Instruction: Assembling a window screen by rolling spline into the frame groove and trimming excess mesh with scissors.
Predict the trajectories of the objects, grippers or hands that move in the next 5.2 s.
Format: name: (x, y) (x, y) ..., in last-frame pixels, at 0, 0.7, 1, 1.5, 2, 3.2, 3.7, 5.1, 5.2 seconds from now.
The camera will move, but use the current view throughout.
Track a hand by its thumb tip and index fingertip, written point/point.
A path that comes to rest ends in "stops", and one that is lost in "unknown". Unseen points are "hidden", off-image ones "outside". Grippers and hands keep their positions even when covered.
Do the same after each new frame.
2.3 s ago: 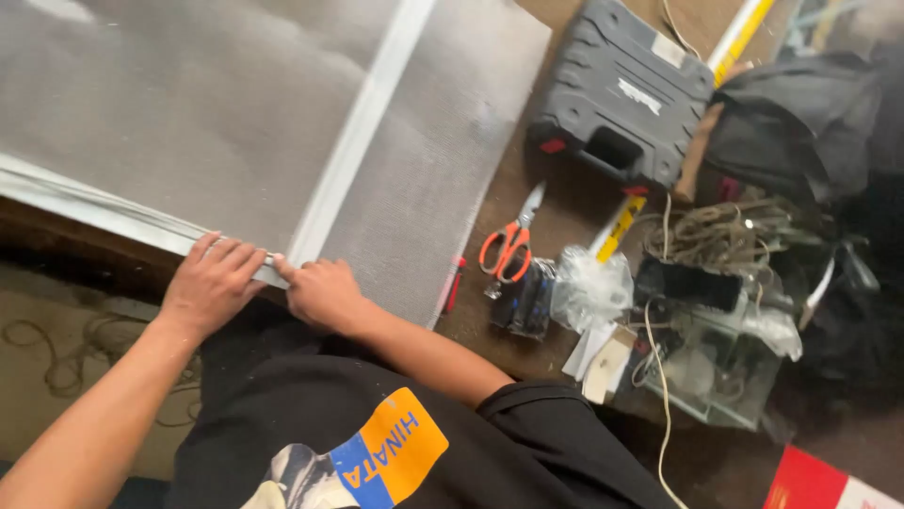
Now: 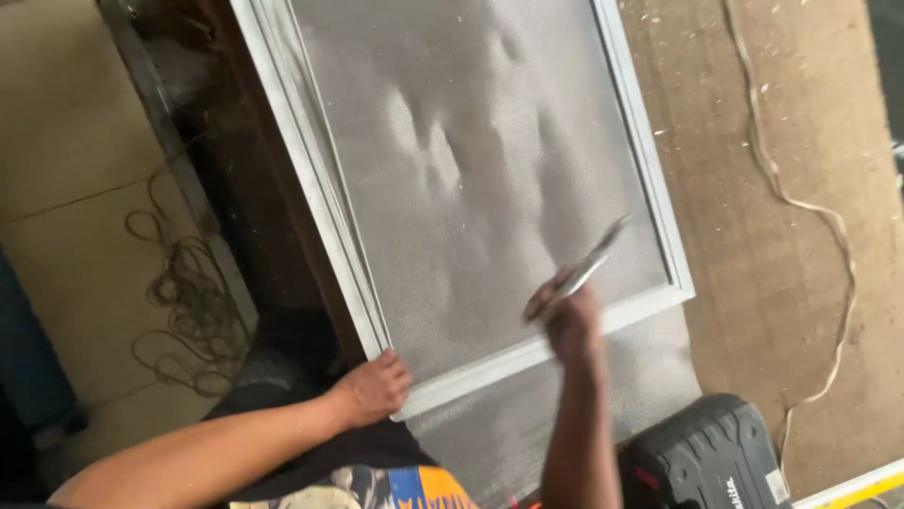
spline roller with black wheel and metal handle: (590, 263) (436, 409) (424, 408) (418, 412) (408, 405) (407, 398) (403, 390) (378, 328) (360, 275)
grey rubber spline cord: (328, 148) (375, 200) (382, 197) (384, 203) (390, 213) (367, 181) (365, 168) (373, 149) (373, 149)
left hand: (400, 391)/(396, 392) (389, 376)/(396, 379) (386, 374)/(403, 372) (382, 381)/(402, 367) (380, 388)/(402, 360) (372, 363)/(380, 328) (376, 357)/(386, 326) (379, 364)/(353, 325) (380, 364)/(353, 325)
right hand: (557, 301)/(560, 278) (441, 426)/(445, 403) (429, 429)/(433, 401) (423, 436)/(421, 409) (420, 429)/(416, 406) (419, 422)/(418, 402) (417, 417)/(416, 399) (387, 352)/(386, 342) (380, 308)/(378, 299)

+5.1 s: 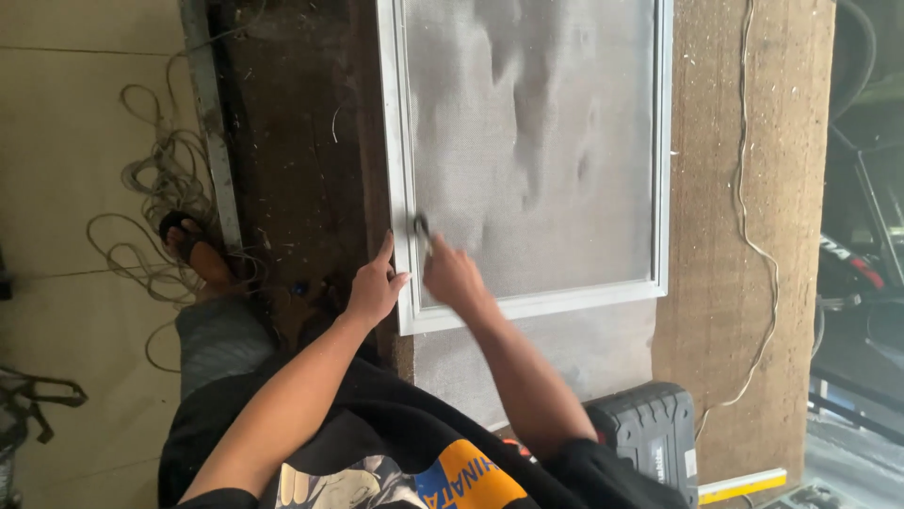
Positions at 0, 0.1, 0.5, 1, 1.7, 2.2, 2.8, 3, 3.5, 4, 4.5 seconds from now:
spline roller with black wheel and metal handle: (425, 238) (420, 186) (420, 160) (417, 132) (413, 125) (417, 153) (409, 20) (408, 32) outside outside outside
left hand: (406, 276)/(389, 236) (407, 276)/(389, 236) (406, 278)/(388, 239) (405, 278)/(388, 238) (395, 149)/(382, 117) (396, 151)/(385, 119) (385, 48)/(372, 25) stops
right hand: (430, 259)/(426, 253) (431, 220)/(427, 214) (428, 191)/(426, 186) (426, 154)/(421, 150) (426, 141)/(425, 138) (424, 171)/(426, 159) (415, 42)/(416, 42) (419, 42)/(418, 40) outside outside outside

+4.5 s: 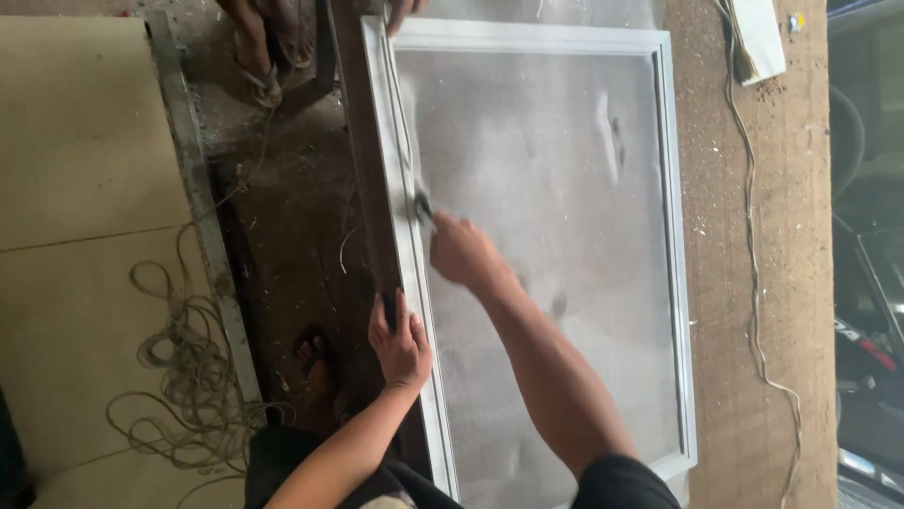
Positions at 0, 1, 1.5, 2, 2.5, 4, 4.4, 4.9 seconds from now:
spline roller with black wheel and metal handle: (427, 213) (418, 138) (418, 160) (426, 165) (445, 180) (427, 87) (427, 86) (431, 104)
grey rubber spline cord: (420, 247) (420, 247) (420, 247) (396, 244) (400, 249) (389, 203) stops
left hand: (414, 315)/(402, 290) (417, 312)/(404, 288) (357, 186)/(355, 182) (419, 76)/(420, 74) (394, 148)/(408, 128) (374, 144)/(397, 124) stops
right hand: (440, 229)/(434, 219) (434, 160)/(429, 155) (431, 191)/(431, 174) (433, 194)/(435, 174) (443, 203)/(450, 184) (421, 126)/(432, 104) (423, 125)/(435, 106) (415, 136)/(436, 119)

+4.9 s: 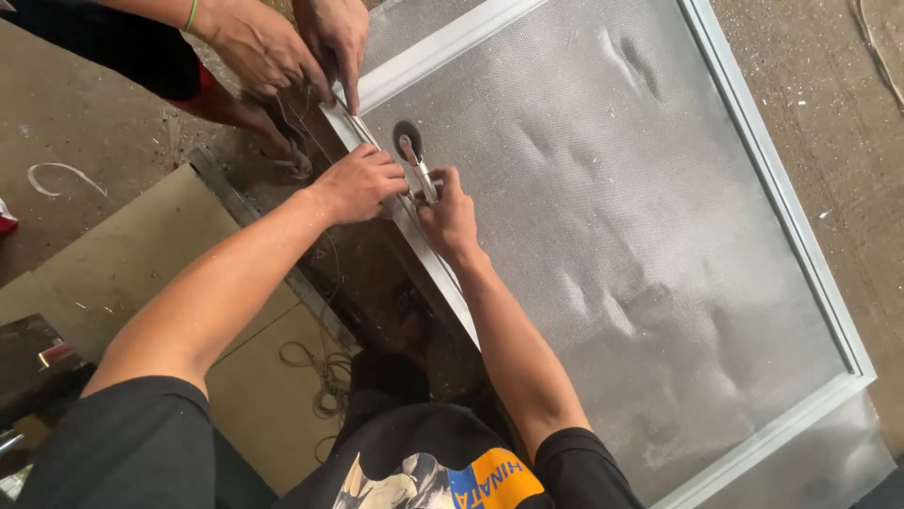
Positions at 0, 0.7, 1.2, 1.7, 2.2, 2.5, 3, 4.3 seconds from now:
spline roller with black wheel and metal handle: (420, 165) (416, 163) (433, 217) (426, 213) (423, 190) (422, 197) (409, 183) (402, 177)
grey rubber spline cord: (431, 240) (426, 233) (455, 263) (447, 252) (449, 257) (449, 257) (449, 257) (441, 238)
left hand: (392, 216)/(398, 189) (392, 215)/(399, 186) (394, 213)/(401, 177) (395, 208)/(401, 178) (422, 229)/(383, 200) (427, 229)/(392, 211) (333, 105)/(329, 103) (358, 76)/(353, 79)
right hand: (419, 203)/(431, 176) (417, 207)/(430, 177) (439, 234)/(442, 216) (434, 233)/(433, 215) (433, 196)/(433, 197) (436, 202)/(435, 204) (419, 192)/(427, 198) (413, 191)/(418, 188)

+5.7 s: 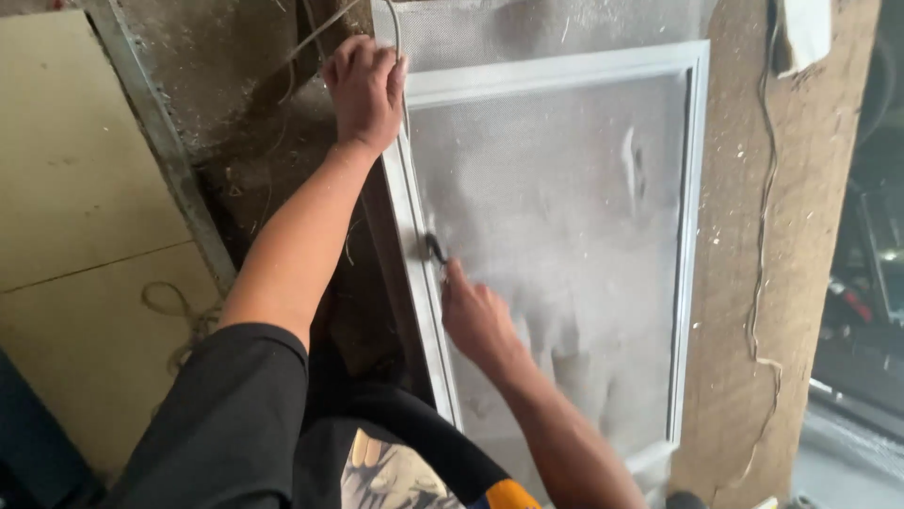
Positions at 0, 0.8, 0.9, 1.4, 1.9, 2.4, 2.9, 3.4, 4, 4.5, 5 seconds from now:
spline roller with black wheel and metal handle: (439, 256) (422, 144) (418, 152) (423, 134) (418, 140) (418, 141) (422, 152) (412, 140) outside outside hidden
grey rubber spline cord: (427, 254) (424, 251) (424, 250) (429, 252) (424, 256) (426, 260) (400, 292) stops
left hand: (406, 68)/(399, 69) (404, 67)/(398, 49) (402, 64)/(397, 47) (393, 70)/(383, 47) (347, 74)/(372, 90) (342, 81)/(368, 102) (397, 160)/(375, 156) (393, 168)/(371, 160) (335, 286)/(319, 290) (393, 430)/(379, 422) (379, 403)/(377, 386)
right hand: (450, 275)/(454, 252) (432, 163)/(434, 159) (435, 174)/(435, 169) (440, 162)/(435, 167) (435, 159)/(431, 159) (433, 156)/(429, 160) (433, 163)/(433, 170) (426, 164)/(426, 160) outside outside unknown

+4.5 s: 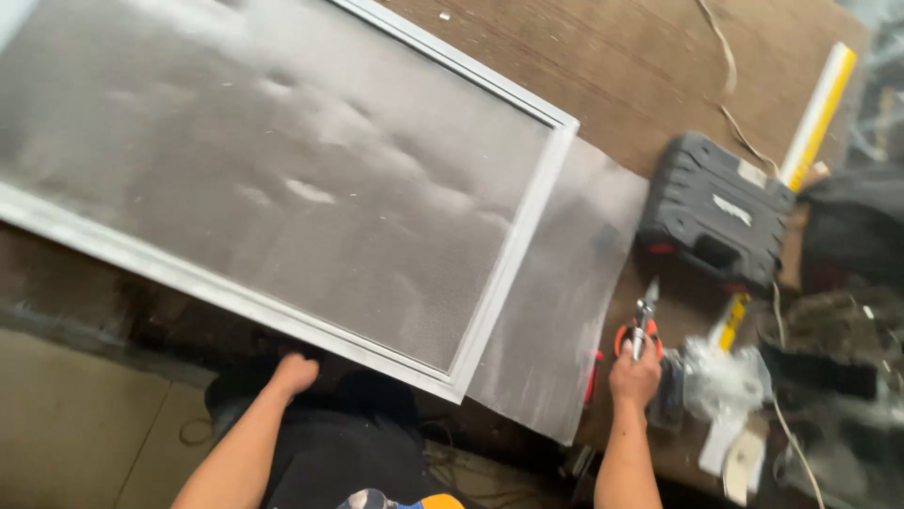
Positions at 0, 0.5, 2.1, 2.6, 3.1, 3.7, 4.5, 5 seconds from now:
spline roller with black wheel and metal handle: (641, 325) hidden (619, 335) (619, 335) hidden hidden hidden hidden
orange-handled scissors: (643, 325) (643, 325) (643, 325) (642, 332) (122, 266) outside outside outside
left hand: (312, 364)/(308, 369) (212, 351)/(208, 342) unknown

